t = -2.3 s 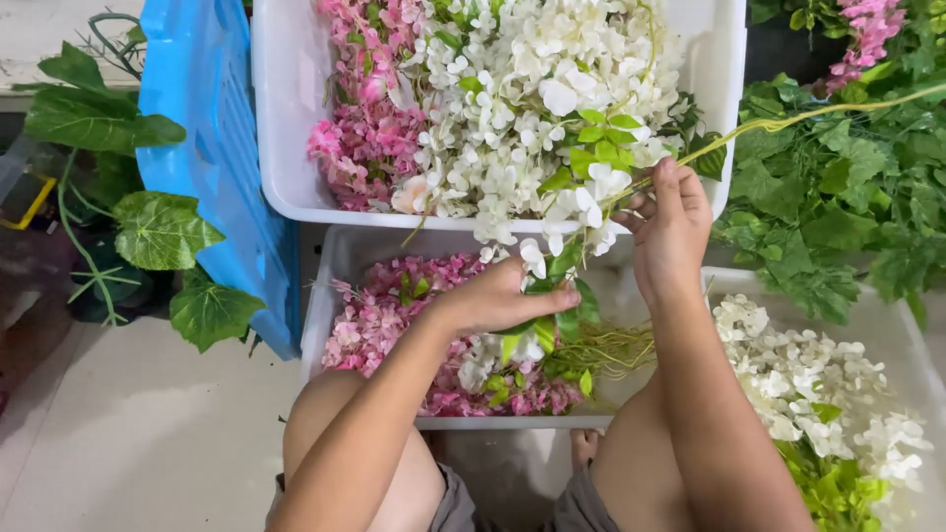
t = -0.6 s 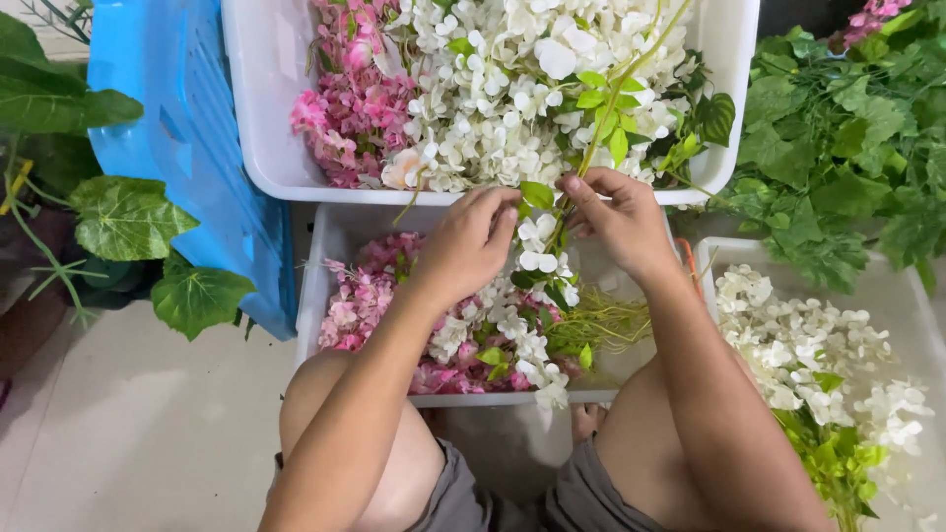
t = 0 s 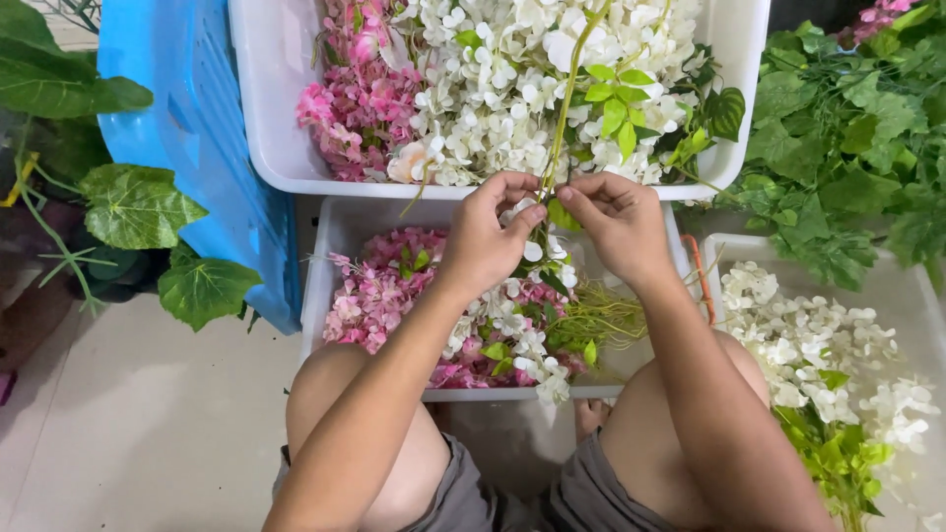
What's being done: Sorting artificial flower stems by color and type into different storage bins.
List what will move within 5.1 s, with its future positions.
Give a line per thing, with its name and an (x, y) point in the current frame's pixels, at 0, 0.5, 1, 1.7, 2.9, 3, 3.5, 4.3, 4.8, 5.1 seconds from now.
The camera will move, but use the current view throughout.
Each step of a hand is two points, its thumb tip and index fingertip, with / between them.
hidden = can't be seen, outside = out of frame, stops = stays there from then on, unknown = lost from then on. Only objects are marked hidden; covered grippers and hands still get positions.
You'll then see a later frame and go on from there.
white wisteria spray with long green stem: (541, 236) (542, 238) (546, 241) (537, 243) (522, 230) (524, 224) (534, 208) stops
bunch of white artificial flowers with leaves: (540, 74) (540, 74) (540, 74) (540, 74) (540, 74) (540, 74) (566, 36) (569, 54) (562, 46) (556, 53)
left hand: (539, 208)/(536, 183) (537, 206)/(532, 185) (538, 208)/(533, 189) (525, 204)/(522, 187) (496, 191)/(495, 176) (497, 184)/(496, 168) (501, 164)/(507, 145) stops
right hand: (564, 195)/(566, 190) (555, 207)/(561, 194) (557, 204)/(558, 205) (552, 198)/(563, 172) (598, 165)/(592, 152) (592, 159)/(580, 134) (630, 118)/(626, 88) (567, 173)/(558, 118) (610, 74)/(584, 50) (604, 75)/(584, 36)

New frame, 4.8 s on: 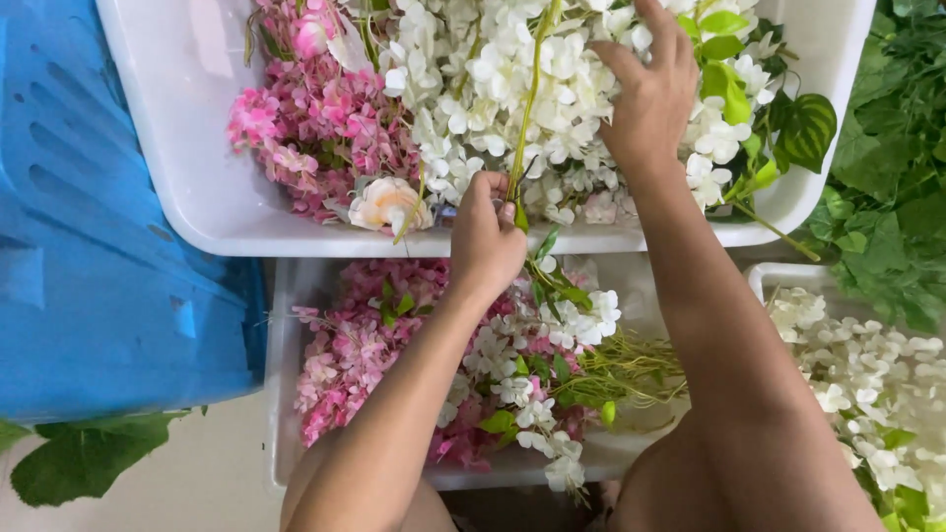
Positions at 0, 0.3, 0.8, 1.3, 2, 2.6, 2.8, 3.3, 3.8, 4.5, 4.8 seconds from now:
white wisteria spray with long green stem: (538, 266) (539, 264) (535, 263) (534, 261) (531, 266) (533, 266) (529, 265) (529, 271) (534, 286) (560, 385) (557, 385)
bunch of white artificial flowers with leaves: (576, 77) (570, 89) (561, 85) (560, 73) (558, 83) (544, 70) (544, 71) (547, 84) (614, 187) stops
left hand: (500, 216)/(506, 189) (498, 219)/(504, 186) (493, 209)/(497, 182) (494, 205)/(496, 179) (491, 212)/(493, 182) (492, 210)/(494, 183) (492, 210)/(495, 186) (490, 208)/(492, 183) (498, 237)/(491, 213) (560, 361)/(551, 325) (548, 355)/(545, 328)
right hand: (632, 81)/(596, 51) (624, 85)/(598, 37) (604, 148)/(579, 84) (583, 75)/(581, 26) (587, 190)/(568, 86) (591, 75)/(587, 54) (616, 90)/(608, 62) (555, 184)/(540, 110) (554, 217)/(537, 183) (571, 371)/(570, 324) (567, 337)/(566, 324)

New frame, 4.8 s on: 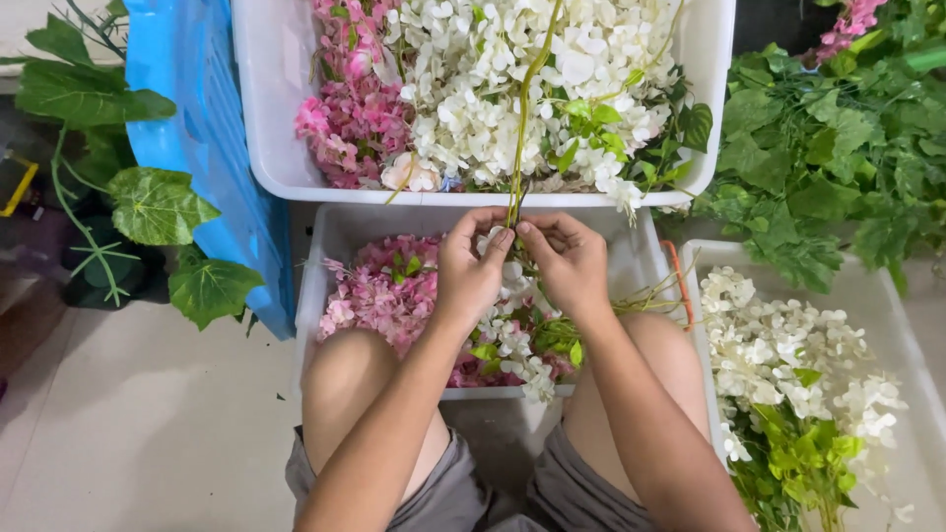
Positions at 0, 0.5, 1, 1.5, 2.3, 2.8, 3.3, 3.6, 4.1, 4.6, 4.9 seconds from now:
white wisteria spray with long green stem: (516, 259) (508, 257) (506, 258) (509, 258) (507, 259) (508, 263) (505, 261) (502, 261) (494, 263) stops
left hand: (511, 233)/(509, 215) (503, 226)/(501, 208) (507, 230)/(505, 208) (513, 227)/(506, 210) (504, 229)/(501, 211) (505, 232)/(506, 216) (513, 219)/(510, 209) (509, 218)/(510, 212) (484, 214)/(494, 216) (509, 219)/(514, 220) (498, 214)/(503, 213)
right hand: (524, 228)/(524, 223) (529, 221)/(523, 210) (519, 231)/(514, 228) (524, 223)/(524, 221) (521, 241)/(519, 242) (512, 250)/(519, 244) (509, 243)/(519, 234) (510, 241)/(517, 234) (508, 248)/(518, 248) (509, 244)/(514, 245) (503, 249)/(511, 249)

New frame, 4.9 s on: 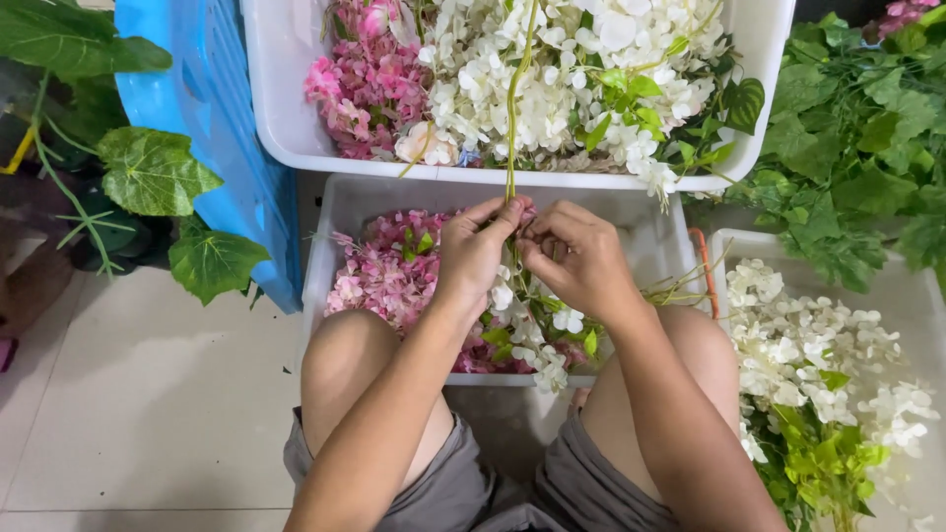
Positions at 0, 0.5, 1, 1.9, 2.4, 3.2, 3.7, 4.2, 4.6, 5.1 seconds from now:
white wisteria spray with long green stem: (513, 254) (532, 251) (545, 247) (538, 245) (504, 240) (513, 237) (520, 238) (527, 233) (516, 228) (532, 250)
left hand: (519, 201)/(525, 199) (541, 217)/(541, 208) (536, 220)/(538, 212) (509, 197)/(515, 200) (490, 177)/(488, 178) (487, 167)/(486, 172) (445, 152)/(443, 163) (480, 170)/(483, 174) (467, 172)/(470, 174) (526, 200)/(518, 197)
right hand: (524, 240)/(532, 240) (555, 219)/(549, 201) (561, 204)/(556, 198) (580, 193)/(560, 190) (529, 237)/(525, 245) (547, 221)/(541, 228) (572, 206)/(572, 214) (584, 188)/(584, 175) (555, 237)/(568, 233) (545, 238)/(542, 182)

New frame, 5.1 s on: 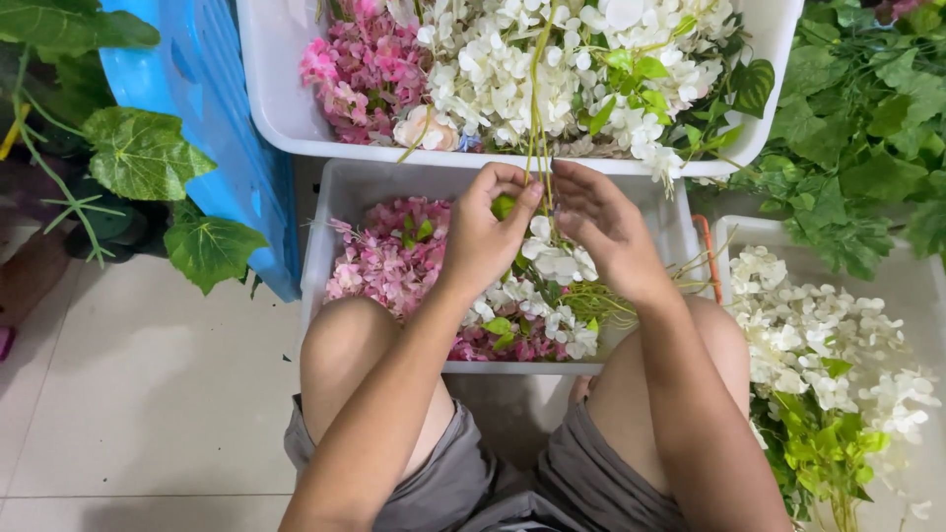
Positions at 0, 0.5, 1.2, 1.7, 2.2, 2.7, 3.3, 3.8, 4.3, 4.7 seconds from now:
white wisteria spray with long green stem: (544, 236) (549, 234) (522, 234) (511, 234) (526, 233) (526, 235) (524, 231) (538, 231) stops
left hand: (540, 185)/(532, 182) (524, 180)/(531, 175) (530, 175)/(535, 182) (510, 179)/(522, 190) (526, 175)/(538, 185) (523, 175)/(535, 186) (535, 171)/(539, 171) (544, 191)/(546, 159) (542, 191)/(535, 164) (540, 184)/(526, 168)
right hand: (558, 224)/(557, 167) (579, 197)/(566, 169) (545, 219)/(544, 222) (530, 226)/(521, 231) (553, 207)/(549, 207) (578, 187)/(582, 189) (541, 211)/(550, 196) (564, 195)/(554, 189) (554, 192)/(567, 177) (550, 193)/(560, 180)

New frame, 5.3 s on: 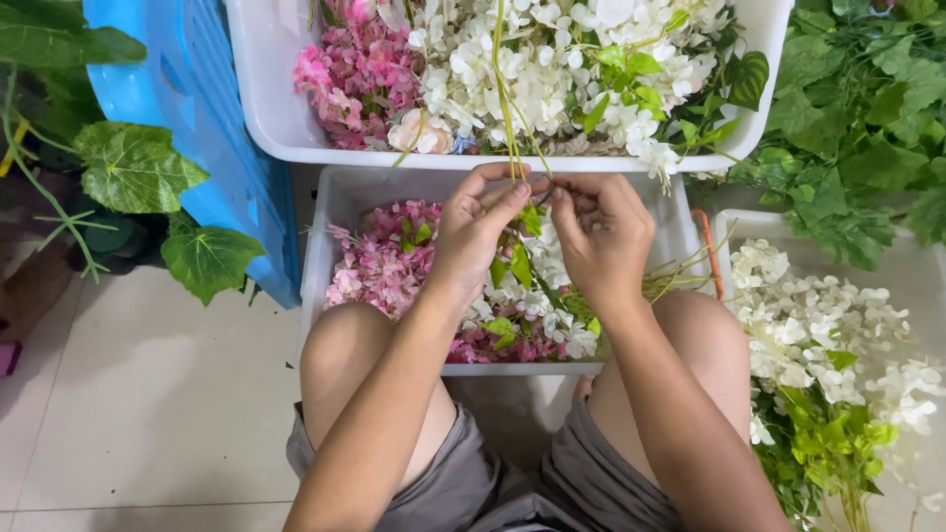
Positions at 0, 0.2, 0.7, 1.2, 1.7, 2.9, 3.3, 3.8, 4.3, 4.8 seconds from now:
left hand: (527, 185)/(525, 169) (512, 185)/(524, 174) (536, 205)/(536, 177) (520, 197)/(528, 180) (529, 194)/(537, 182) (557, 199)/(550, 183) (549, 199)/(544, 191) (527, 195)/(534, 189) (534, 196)/(531, 201) (539, 201)/(543, 198)
right hand: (565, 187)/(563, 179) (573, 192)/(577, 189) (580, 190)/(581, 196) (552, 196)/(559, 196) (580, 188)/(582, 202) (566, 193)/(575, 194) (562, 197)/(567, 194) (550, 210)/(550, 196) (549, 201)/(547, 187) (565, 194)/(548, 175)

